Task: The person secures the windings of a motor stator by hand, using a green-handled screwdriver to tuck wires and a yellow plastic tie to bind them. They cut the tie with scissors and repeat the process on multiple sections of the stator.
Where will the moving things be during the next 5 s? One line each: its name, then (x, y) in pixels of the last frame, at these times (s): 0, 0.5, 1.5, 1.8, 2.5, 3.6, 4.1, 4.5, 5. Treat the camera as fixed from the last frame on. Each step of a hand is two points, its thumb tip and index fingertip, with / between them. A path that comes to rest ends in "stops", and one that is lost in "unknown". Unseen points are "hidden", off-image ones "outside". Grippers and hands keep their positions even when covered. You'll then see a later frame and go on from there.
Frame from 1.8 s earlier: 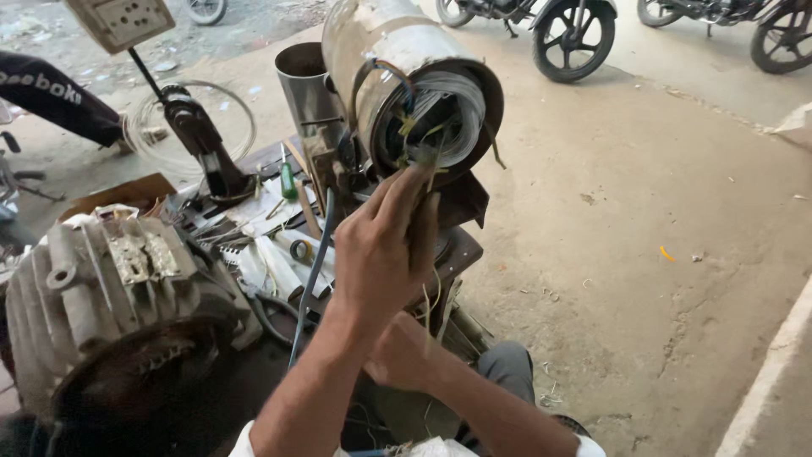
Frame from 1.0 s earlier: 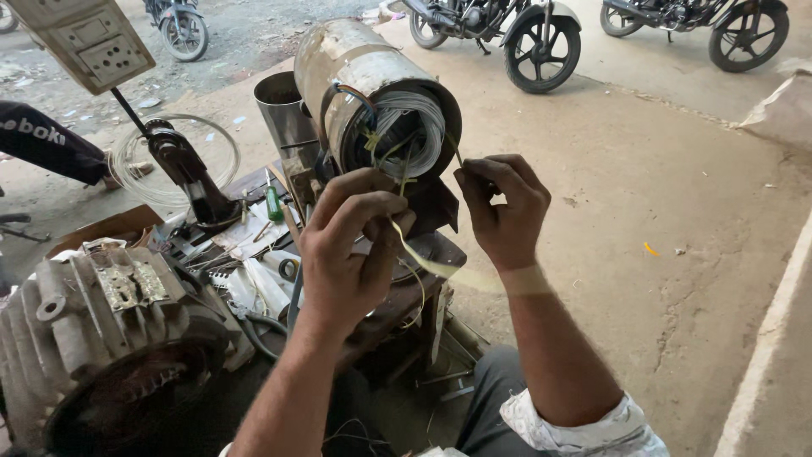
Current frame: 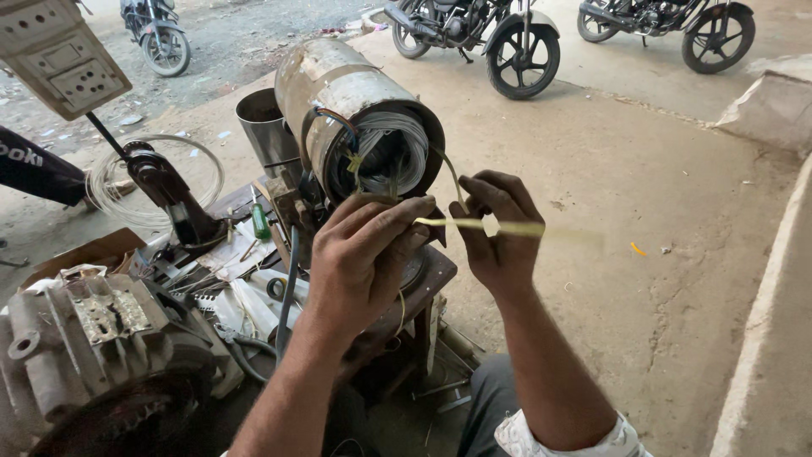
yellow plastic tie: (438, 222) (433, 221) (413, 203) (434, 215) (441, 205) (374, 236) (364, 221) (368, 228) (386, 240)
left hand: (419, 230)/(426, 198) (410, 229)/(419, 201) (400, 230)/(381, 245) (427, 234)/(407, 246) (415, 259)/(389, 231) (351, 357)/(362, 326) (374, 329)/(366, 313) (400, 326)/(385, 316) (439, 355)/(417, 343)
right hand: (453, 202)/(468, 179) (430, 198)/(433, 179) (467, 197)/(463, 159) (449, 203)/(434, 178) (558, 289)/(547, 292) (457, 244)/(439, 244) (396, 174)/(417, 191) (392, 164)/(431, 192) (401, 166)/(437, 196)

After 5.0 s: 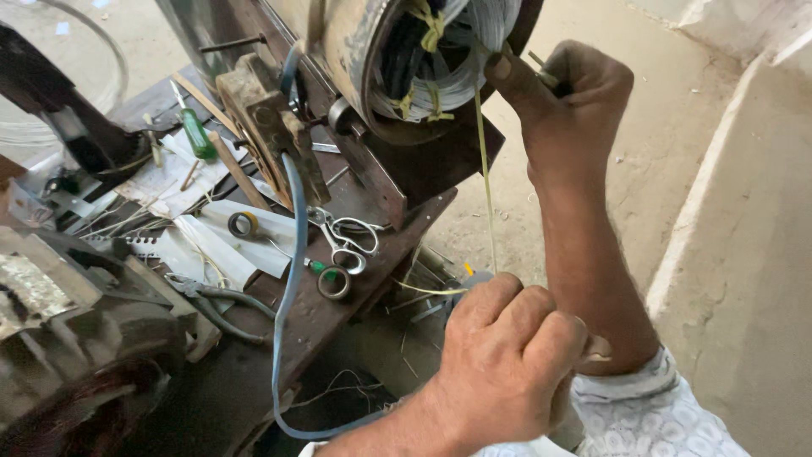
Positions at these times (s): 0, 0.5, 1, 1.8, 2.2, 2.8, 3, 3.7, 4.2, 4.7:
yellow plastic tie: (486, 184) (513, 146) (518, 178) (593, 147) (610, 161) (592, 186) (635, 202) (597, 222) (603, 266) (610, 177)
left hand: (592, 347)/(570, 337) (577, 208)/(575, 232) (599, 322)/(568, 313) (624, 88)/(708, 30) (587, 76)/(639, 6) (593, 90)/outside (658, 147)/(719, 39) (596, 244)/(613, 191) (608, 305)/(684, 197) (600, 261)/(661, 201)
right hand: (499, 66)/(545, 116) (545, 111)/(536, 118) (565, 119)/(530, 124) (599, 160)/(585, 206) (616, 191)/(592, 216) (594, 220)/(597, 251) (616, 253)/(629, 265) (571, 325)/(598, 281) (601, 248)/(581, 214) (595, 204)/(618, 203)

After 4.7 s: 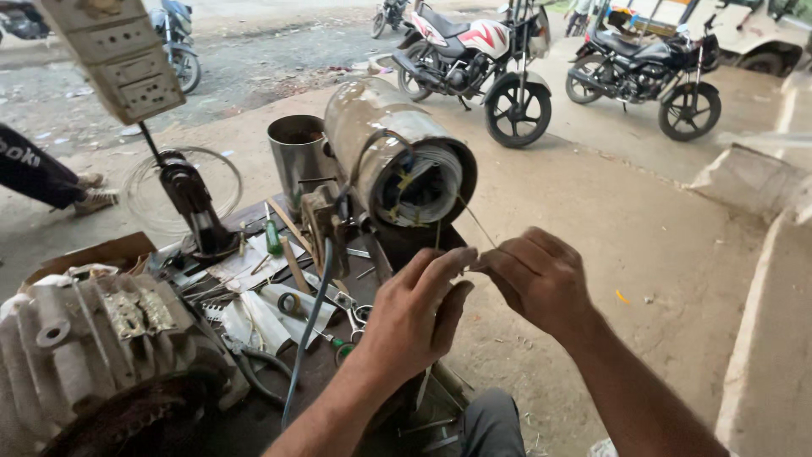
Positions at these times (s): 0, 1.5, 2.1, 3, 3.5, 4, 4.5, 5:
yellow plastic tie: (472, 241) (470, 233) (454, 179) (487, 245) (504, 284) (467, 234) (506, 223) (468, 197)
left hand: (465, 286)/(473, 243) (467, 312)/(469, 307) (413, 236)/(413, 229) (513, 262)/(507, 242) (504, 265)/(521, 252) (500, 270)/(510, 253) (488, 290)/(490, 278) (394, 243)/(404, 242)
right hand: (482, 265)/(489, 262) (574, 225)/(549, 236) (507, 168)/(511, 180) (518, 301)/(524, 289) unknown

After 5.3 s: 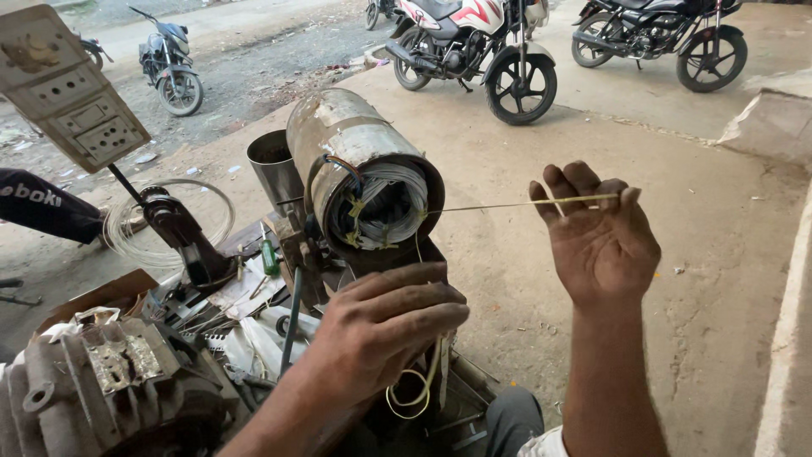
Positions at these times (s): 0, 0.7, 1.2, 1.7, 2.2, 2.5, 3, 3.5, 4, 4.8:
yellow plastic tie: (425, 216) (405, 212) (363, 287) (414, 285) (415, 238) (415, 238) (415, 238) (454, 238) (458, 388) (367, 302)
large metal scissors: (355, 340) (355, 340) (355, 340) (371, 354) (391, 346) (427, 338) (494, 376) (538, 365) (504, 382) (475, 298)
dark metal swivel stand: (387, 259) (387, 259) (387, 259) (387, 259) (429, 279) (409, 272) (387, 283) (379, 278) stops
left hand: (442, 328)/(459, 312) (369, 310)/(381, 305) (354, 337)/(375, 307) (378, 300)/(357, 263) (398, 252)/(339, 202) (383, 229)/(293, 183) (356, 244)/(277, 187) (409, 251)/(411, 212) (442, 252)/(440, 219) (386, 336)/(400, 293)
right hand: (630, 189)/(602, 199) (515, 73)/(516, 104) (656, 211)/(656, 212) (376, 354)/(370, 341) (397, 349)/(398, 340) (437, 363)/(450, 357) (495, 402)/(493, 409) (550, 425)/(513, 405) (526, 443)/(499, 418) (521, 328)/(479, 322)

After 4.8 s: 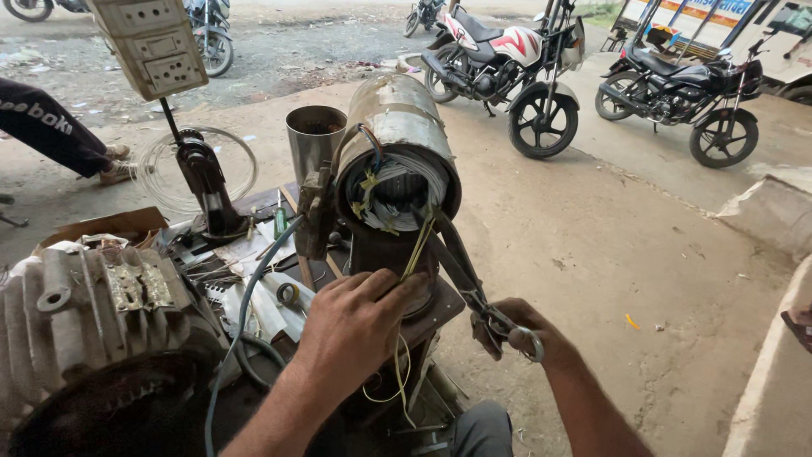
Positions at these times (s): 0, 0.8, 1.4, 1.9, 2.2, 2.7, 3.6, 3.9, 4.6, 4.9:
cylindrical motor stator with white windings: (397, 159) (397, 159) (397, 159) (397, 159) (397, 159) (381, 150) (396, 151) (394, 152) (404, 151) (404, 151)
yellow plastic tie: (411, 267) (379, 298) (353, 389) (312, 405) (347, 413) (335, 417) (353, 403) (338, 415) (323, 416) (326, 407)
large metal scissors: (480, 302) (472, 357) (387, 310) (368, 305) stops
left hand: (400, 313)/(423, 274) (365, 334)/(383, 307) (358, 397)/(363, 384) (328, 424)/(336, 403) (360, 442)/(367, 428) (350, 447)/(357, 429) (364, 438)/(371, 420) (354, 450)/(357, 433) (336, 437)/(323, 456) (342, 422)/(335, 436)
right hand: (521, 337)/(478, 325) (474, 396)/(478, 385) (398, 334)/(406, 323) (444, 288)/(468, 263) (425, 228)/(471, 185) (398, 179)/(368, 114) (404, 171)/(404, 122) (399, 197)/(408, 134) (376, 391)/(381, 387) (380, 391)/(385, 388)

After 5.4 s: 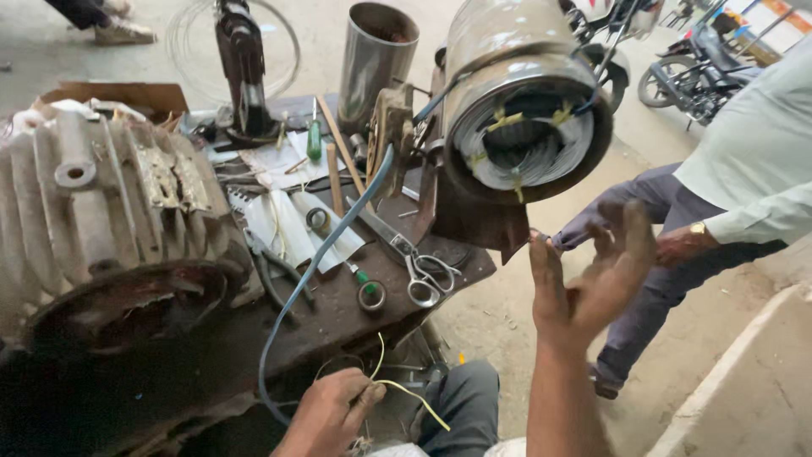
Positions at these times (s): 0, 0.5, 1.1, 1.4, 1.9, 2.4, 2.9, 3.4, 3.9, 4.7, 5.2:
cylindrical motor stator with white windings: (523, 99) (512, 89) (509, 88) (505, 91) (501, 109) (535, 100) (517, 88) (518, 111) (541, 163) stops
yellow plastic tie: (381, 381) (371, 385) (363, 389) (378, 394) (379, 404) (373, 377) (370, 388) (390, 392) (348, 348) (367, 319) (370, 320)
green-handled screwdriver: (359, 275) (359, 275) (359, 275) (359, 275) (359, 275) (359, 275) (359, 275) (359, 275) (359, 275) (347, 267) (383, 241)
left hand: (381, 392)/(370, 398) (376, 393)/(363, 400) (377, 396)/(361, 406) (391, 402)/(377, 407) (390, 405)/(375, 415) (379, 390)/(370, 391) (371, 401)/(364, 402) (389, 403)/(375, 402) (349, 330)/(375, 343) (377, 330)/(357, 297) (368, 327)/(364, 310)
right hand: (530, 243)/(606, 217) (555, 121)/(577, 54) (518, 117)/(599, 17) (525, 135)/(590, 79) (549, 76)/(520, 36) (525, 198)/(578, 131) (482, 169)/(516, 127) (482, 179)/(487, 162) (421, 356)/(418, 344) (366, 295)/(367, 270) (368, 281)/(369, 257)

